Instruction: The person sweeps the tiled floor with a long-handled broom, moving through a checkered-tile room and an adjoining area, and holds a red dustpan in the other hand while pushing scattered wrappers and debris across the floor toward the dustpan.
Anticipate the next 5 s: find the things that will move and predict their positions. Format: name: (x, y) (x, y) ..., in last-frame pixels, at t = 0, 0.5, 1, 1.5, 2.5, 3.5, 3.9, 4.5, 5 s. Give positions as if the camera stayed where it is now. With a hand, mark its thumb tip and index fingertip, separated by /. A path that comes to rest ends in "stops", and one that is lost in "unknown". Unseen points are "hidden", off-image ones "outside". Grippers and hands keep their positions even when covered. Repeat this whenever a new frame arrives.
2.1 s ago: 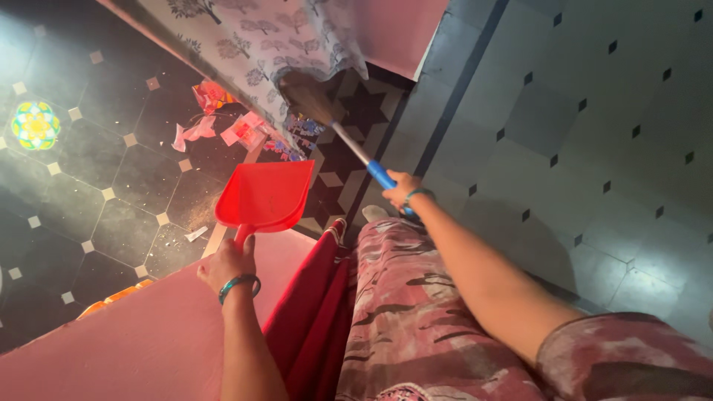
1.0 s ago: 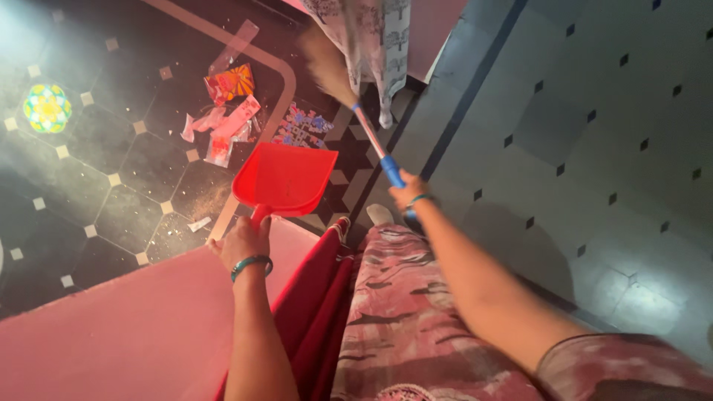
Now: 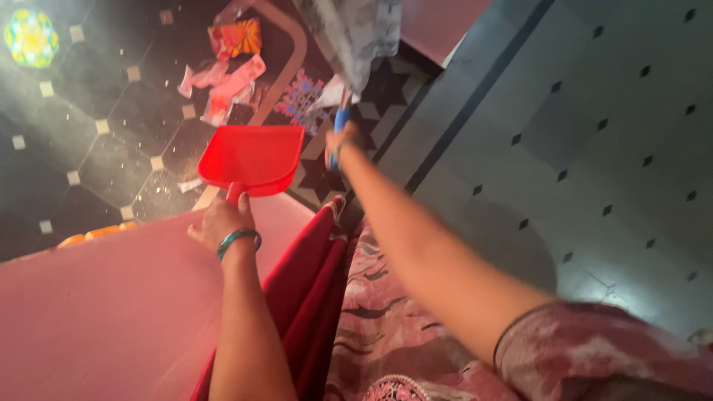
grass broom with blue handle: (343, 111) (328, 73) (317, 84) (308, 146) (604, 295) (465, 261) (479, 348) (522, 279) (616, 362)
red plastic dustpan: (252, 160) (265, 173) (264, 169) (230, 157) (281, 174) (349, 204) (341, 227) (329, 209) (342, 183)
left hand: (244, 193)/(225, 206) (257, 206)/(245, 218) (259, 205)/(248, 219) (236, 194)/(221, 209) (264, 191)/(238, 193) (322, 221)/(296, 216) (316, 245)/(288, 242) (302, 228)/(282, 242) (322, 201)/(298, 219)
right hand: (328, 130)/(334, 123) (320, 109)/(324, 106) (315, 122)/(322, 119) (344, 194)/(346, 176) (579, 360)/(589, 357) (459, 350)/(477, 330) (431, 395)/(444, 391) (493, 381)/(509, 362) (572, 347)/(568, 354)

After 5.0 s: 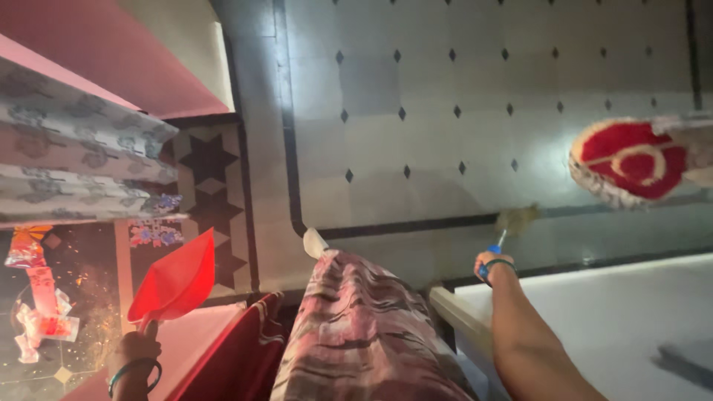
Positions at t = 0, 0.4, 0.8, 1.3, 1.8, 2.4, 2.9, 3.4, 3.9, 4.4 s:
grass broom with blue handle: (504, 236) (337, 172) (254, 215) (344, 65) (485, 5) (528, 117) (314, 189) (133, 196) (358, 141) (502, 99)
red plastic dustpan: (175, 281) (158, 227) (174, 212) (231, 114) outside outside outside (455, 91) (475, 39) (511, 16)
left hand: (160, 312)/(156, 342) (141, 272)/(138, 293) (162, 246)/(153, 258) (213, 140)/(197, 148) (288, 8)/(268, 15) outside outside (450, 38)/(455, 29) (464, 0)/outside outside
right hand: (469, 251)/(470, 259) (369, 241)/(373, 215) (327, 219)/(308, 205) (407, 98)/(412, 99) (494, 54)/(497, 63) (496, 119)/(485, 117) (292, 164)/(284, 143) (185, 187)/(187, 171) (277, 99)/(280, 112) (458, 96)/(453, 100)

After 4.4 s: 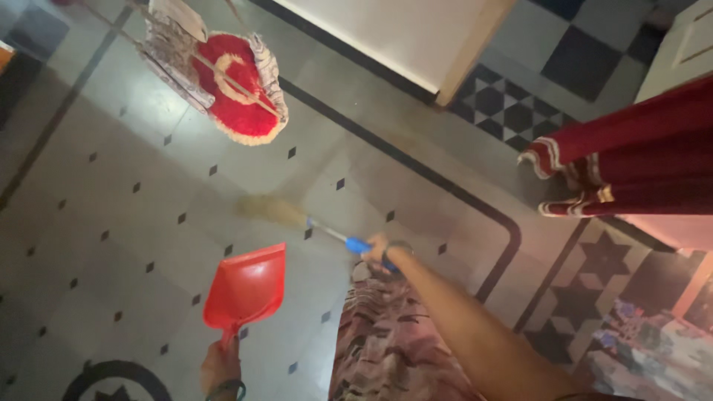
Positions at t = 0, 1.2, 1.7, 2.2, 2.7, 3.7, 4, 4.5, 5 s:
grass broom with blue handle: (317, 226) (684, 387) (545, 270) (561, 183) (571, 109) (627, 52) (595, 160) (559, 249) (501, 230)
red plastic dustpan: (246, 290) (388, 221) (445, 214) (402, 159) (476, 124) (479, 116) (457, 125) (449, 143) (460, 207)
left hand: (236, 333)/(224, 341) (358, 251)/(337, 250) (414, 236)/(392, 232) (371, 174)/(353, 170) (445, 128)/(432, 119) (453, 120)/(441, 115) (432, 123)/(419, 114) (428, 131)/(420, 125) (450, 195)/(447, 185)
right hand: (358, 257)/(359, 256) (647, 372)/(640, 379) (536, 344)/(535, 339) (520, 219)/(518, 221) (550, 159)/(551, 167) (584, 75)/(577, 84) (562, 173)/(557, 176) (545, 238)/(540, 241) (478, 299)/(486, 293)

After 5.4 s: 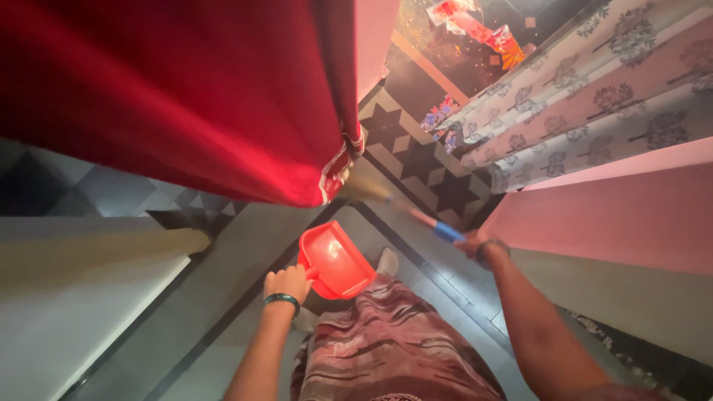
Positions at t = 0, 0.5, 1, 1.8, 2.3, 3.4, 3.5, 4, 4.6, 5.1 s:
grass broom with blue handle: (410, 211) (403, 151) (454, 152) (445, 229) (410, 169) (431, 117) (446, 106) (448, 38) (454, 8) outside
red plastic dustpan: (334, 262) (339, 258) (345, 231) (333, 186) (330, 185) (399, 119) (401, 112) (420, 63) outside outside
small white paper strip: hidden hidden hidden hidden hidden (377, 22) (377, 22) (377, 22) (377, 22) outside
left hand: (312, 281)/(299, 276) (315, 271)/(301, 268) (322, 247)/(309, 242) (304, 190)/(296, 179) (305, 180)/(297, 171) (375, 121)/(363, 115) (379, 111)/(368, 105) (398, 59)/(393, 55) outside outside
right hand: (447, 241)/(455, 237) (416, 210)/(426, 207) (461, 221)/(469, 218) (409, 246)/(400, 254) (398, 253)/(404, 254) (477, 193)/(478, 183) (483, 172)/(489, 165) (499, 102)/(503, 86) (489, 34)/(485, 22) outside

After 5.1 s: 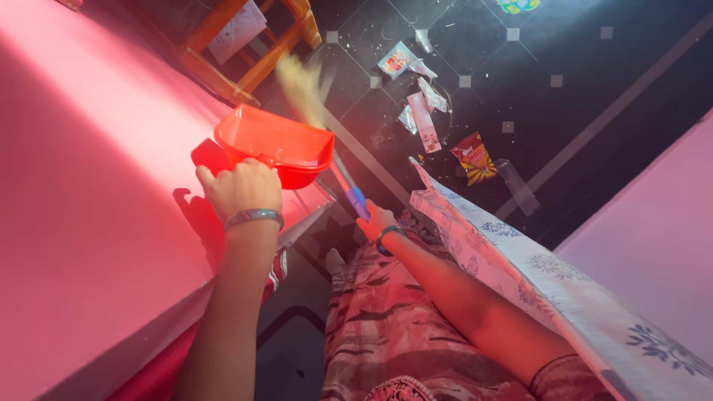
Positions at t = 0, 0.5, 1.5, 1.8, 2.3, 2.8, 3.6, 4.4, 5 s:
grass broom with blue handle: (332, 158) (385, 103) (421, 162) (352, 194) (458, 123) (462, 219) (381, 204) (351, 131) (418, 41)
red plastic dustpan: (275, 147) (286, 161) (288, 172) (292, 174) (298, 180) (316, 166) (315, 152) (291, 119) (280, 54)
small clear and red sachet: (397, 60) (400, 57) outside stops
small white paper strip: (386, 71) (439, 32) (489, 12) stops
left hand: (257, 171)/(254, 189) (265, 178)/(264, 198) (268, 174)/(262, 193) (270, 180)/(259, 196) (280, 189)/(264, 204) (295, 174)/(280, 190) (291, 161)/(280, 176) (276, 119)/(260, 133) (260, 59)/(244, 74)
right hand: (351, 213)/(359, 192) (377, 146)/(378, 147) (416, 251)/(424, 243) (387, 245)/(392, 223) (446, 198)/(450, 195) (514, 293)/(518, 270) (433, 264)/(435, 239) (390, 202)/(397, 183) (451, 123)/(459, 112)

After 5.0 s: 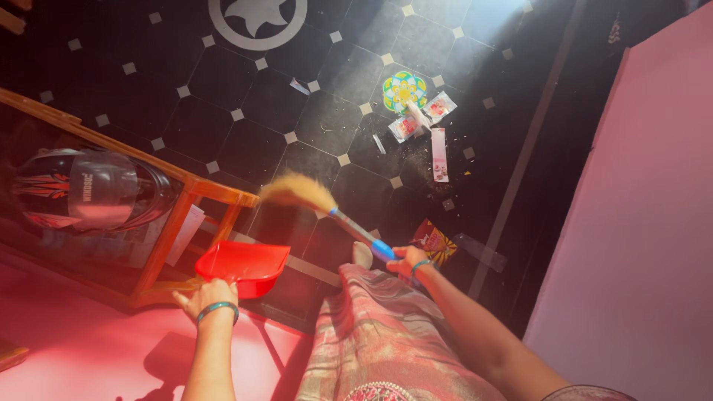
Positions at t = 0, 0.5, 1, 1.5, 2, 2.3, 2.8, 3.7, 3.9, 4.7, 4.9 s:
grass broom with blue handle: (338, 215) (342, 183) (337, 201) (323, 208) (378, 217) (353, 240) (432, 216) (336, 258) (351, 212) (307, 343) (318, 279)
red plastic dustpan: (243, 268) (275, 228) (253, 213) (221, 188) (248, 210) (263, 204) (311, 156) (342, 104) (341, 115) (361, 138) (373, 132)
red and yellow chip packet: (435, 243) (435, 243) (435, 243) (435, 243) (435, 243) (435, 243) (435, 243) (435, 243) (443, 230) (500, 167) (500, 167)
left hand: (231, 283)/(222, 296) (261, 239)/(255, 246) (235, 214)/(227, 221) (204, 197)/(190, 199) (226, 215)/(215, 213) (243, 205)/(232, 201) (289, 151)/(276, 142) (327, 87)/(321, 72) (330, 99)/(327, 85) (349, 121)/(348, 106) (356, 113)/(354, 99)
right hand: (384, 265)/(387, 249) (389, 254)/(395, 230) (385, 265)/(394, 249) (356, 311)/(368, 293) (377, 310)/(393, 300) (392, 323)/(401, 312) (411, 332)/(427, 330) (274, 248)/(272, 259) (283, 226)/(294, 233) (276, 306)/(270, 313) (271, 259)/(279, 268)

